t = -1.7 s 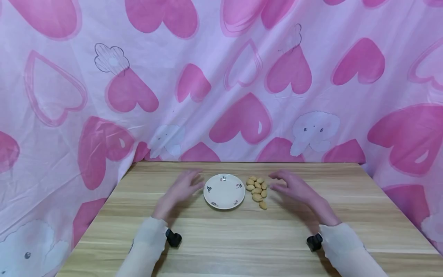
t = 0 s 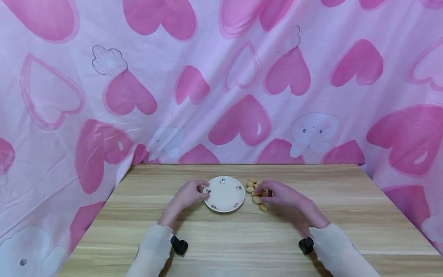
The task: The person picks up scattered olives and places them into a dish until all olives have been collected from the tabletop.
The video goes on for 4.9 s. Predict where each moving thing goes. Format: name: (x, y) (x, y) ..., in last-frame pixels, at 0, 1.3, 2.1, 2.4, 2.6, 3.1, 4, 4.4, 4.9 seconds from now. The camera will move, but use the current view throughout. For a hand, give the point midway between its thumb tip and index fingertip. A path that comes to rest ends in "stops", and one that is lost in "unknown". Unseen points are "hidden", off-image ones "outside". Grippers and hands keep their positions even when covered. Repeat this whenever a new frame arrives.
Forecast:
tan olive: (257, 200) (257, 199) (250, 191) (247, 188) (243, 186) (236, 184) (226, 184) stops
right hand: (259, 199) (258, 201) (252, 192) (246, 190) (244, 188) (237, 186) (227, 185) stops

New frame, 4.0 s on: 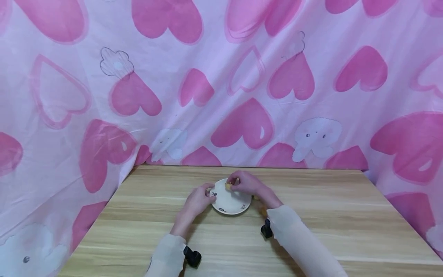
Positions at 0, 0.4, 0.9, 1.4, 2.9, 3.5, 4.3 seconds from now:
right hand: (229, 188) (229, 187) (230, 186) (238, 188) (254, 199) (262, 204) (265, 214)

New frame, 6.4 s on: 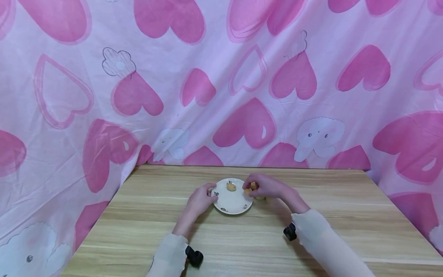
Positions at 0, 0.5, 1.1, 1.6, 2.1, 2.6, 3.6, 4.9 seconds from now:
tan olive: (247, 192) (242, 190) stops
right hand: (247, 194) (242, 191) (239, 190) (241, 190) (246, 190) (252, 192) (260, 197) (262, 197)

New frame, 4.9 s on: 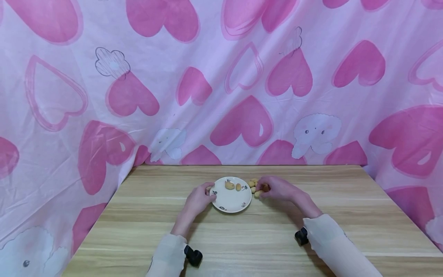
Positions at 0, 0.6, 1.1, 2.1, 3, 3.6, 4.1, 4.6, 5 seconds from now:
tan olive: (258, 194) (255, 190) (251, 189) (242, 189) stops
right hand: (260, 195) (257, 192) (252, 192) (243, 191) (245, 190) (254, 191) (261, 195) (264, 196) (266, 196)

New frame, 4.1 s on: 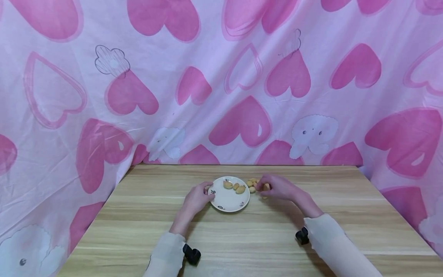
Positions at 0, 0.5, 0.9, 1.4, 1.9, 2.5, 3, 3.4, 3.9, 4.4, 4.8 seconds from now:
tan olive: (264, 196) (264, 196) (264, 196) (264, 195) (262, 194) (255, 191) (248, 191) (243, 191) (240, 193) stops
right hand: (259, 194) (262, 195) (265, 196) (266, 197) (264, 196) (257, 193) (249, 193) (244, 194) (241, 196) (243, 193) (250, 190)

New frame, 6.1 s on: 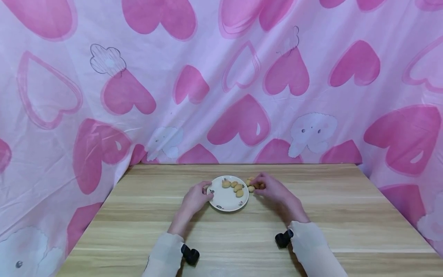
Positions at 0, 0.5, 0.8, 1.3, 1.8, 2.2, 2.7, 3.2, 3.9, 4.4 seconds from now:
tan olive: (251, 189) (252, 189) (251, 188) (245, 192) (241, 197) stops
right hand: (253, 190) (254, 191) (252, 190) (246, 195) (242, 199) (243, 197) (251, 188) stops

